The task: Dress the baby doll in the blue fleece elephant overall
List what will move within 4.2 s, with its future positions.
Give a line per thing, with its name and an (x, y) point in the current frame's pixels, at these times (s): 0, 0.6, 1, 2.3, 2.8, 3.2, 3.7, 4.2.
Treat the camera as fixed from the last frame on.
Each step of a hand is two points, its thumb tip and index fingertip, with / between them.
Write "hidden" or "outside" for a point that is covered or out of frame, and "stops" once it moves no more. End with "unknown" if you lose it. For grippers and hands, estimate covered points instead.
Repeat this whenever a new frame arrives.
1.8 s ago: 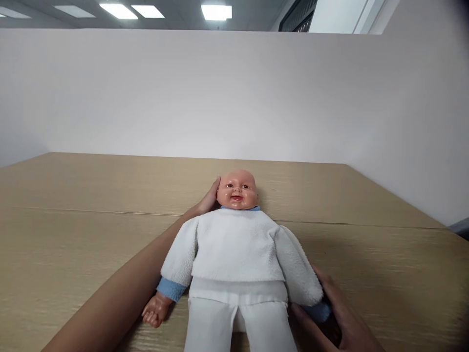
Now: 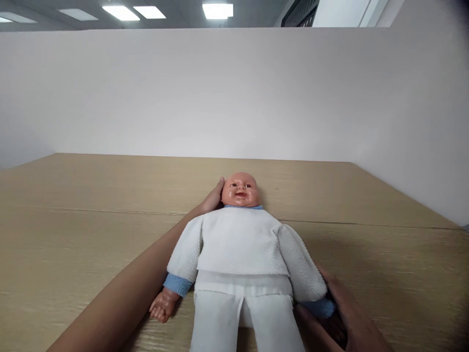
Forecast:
baby doll in a white top: (243, 277) (242, 277) (242, 270) (239, 247) stops

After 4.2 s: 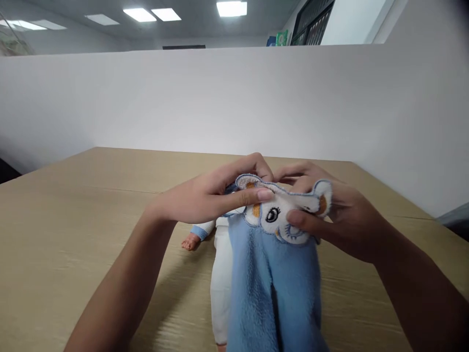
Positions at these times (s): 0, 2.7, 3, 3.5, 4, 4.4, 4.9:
blue fleece elephant overall: (275, 262) (281, 255) (288, 303) (264, 337) (260, 317) (257, 288) (243, 322)
left hand: (272, 199)/(265, 193) (247, 251)/(233, 251) (252, 325)/(252, 322) outside/(242, 319) (237, 325)/(237, 295) (233, 284)/(235, 267) (224, 335)/(226, 327)
right hand: (286, 219)/(278, 190) (316, 322)/(279, 271) (312, 346)/(276, 301) outside/(234, 290) (258, 320)/(250, 301) (254, 274)/(254, 274) (245, 340)/(236, 330)

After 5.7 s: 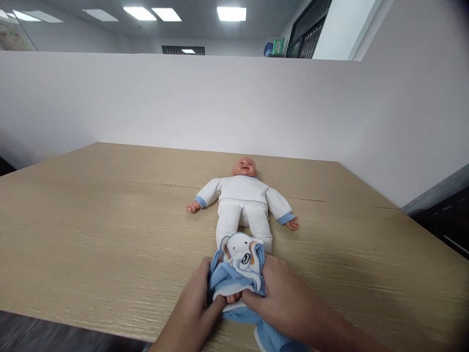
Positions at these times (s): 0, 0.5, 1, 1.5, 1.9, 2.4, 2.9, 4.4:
blue fleece elephant overall: (240, 282) (242, 264) (246, 262) (260, 267) (270, 268) (270, 263) (276, 264) (274, 264)
left hand: (225, 286)/(226, 271) (217, 252)/(215, 246) (221, 242)/(222, 237) (245, 229)/(239, 209) (273, 238)/(264, 240) (264, 261)/(269, 250) (266, 267)/(271, 255) (256, 267)/(265, 260)
right hand: (243, 289)/(228, 266) (239, 258)/(239, 261) (249, 256)/(244, 233) (274, 258)/(257, 239) (288, 247)/(276, 238) (288, 245)/(267, 229) (297, 236)/(282, 240) unknown

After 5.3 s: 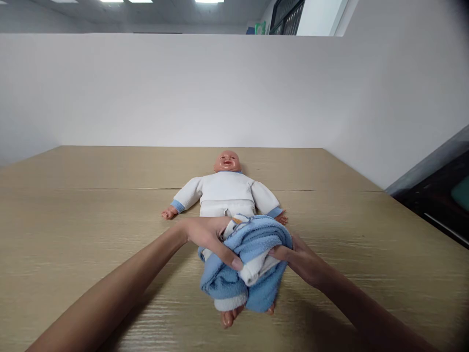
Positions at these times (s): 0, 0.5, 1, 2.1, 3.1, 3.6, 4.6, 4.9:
blue fleece elephant overall: (249, 262) (251, 275) (246, 300) (241, 299) (231, 269) (232, 254) (234, 256) (230, 251)
left hand: (237, 281)/(251, 264) (236, 294)/(249, 277) (239, 297)/(248, 260) (236, 296)/(246, 252) (214, 273)/(218, 243) (206, 219)/(203, 225) (207, 228)/(217, 221) (204, 224)/(211, 222)
right hand: (265, 251)/(249, 229) (256, 290)/(246, 254) (257, 317)/(264, 284) (260, 314)/(256, 278) (268, 259)/(265, 257) (254, 223)/(254, 228) (251, 224)/(251, 233) (253, 226)/(252, 232)

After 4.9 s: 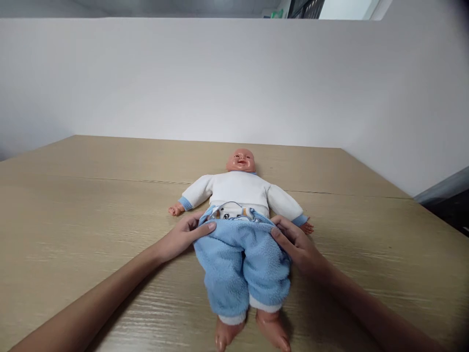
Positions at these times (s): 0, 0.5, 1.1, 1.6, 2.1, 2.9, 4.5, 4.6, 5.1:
blue fleece elephant overall: (243, 254) (242, 236) (239, 248) (239, 247) (240, 245) (238, 243) (243, 238) (249, 242) (244, 245)
left hand: (218, 224)/(223, 221) (225, 197)/(219, 202) (219, 205)/(215, 213) (219, 199)/(211, 209) (214, 199)/(214, 209) unknown
right hand: (269, 229)/(267, 235) (263, 204)/(264, 205) (267, 215)/(252, 206) (262, 212)/(258, 216) (267, 204)/(254, 205) (272, 212)/(259, 203) unknown

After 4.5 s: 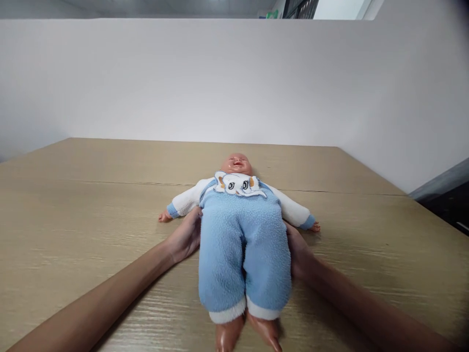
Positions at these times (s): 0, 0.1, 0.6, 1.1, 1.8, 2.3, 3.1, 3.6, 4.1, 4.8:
blue fleece elephant overall: (243, 238) (249, 241) (244, 244) (246, 245) (240, 248) (240, 250) (239, 243) (238, 246) stops

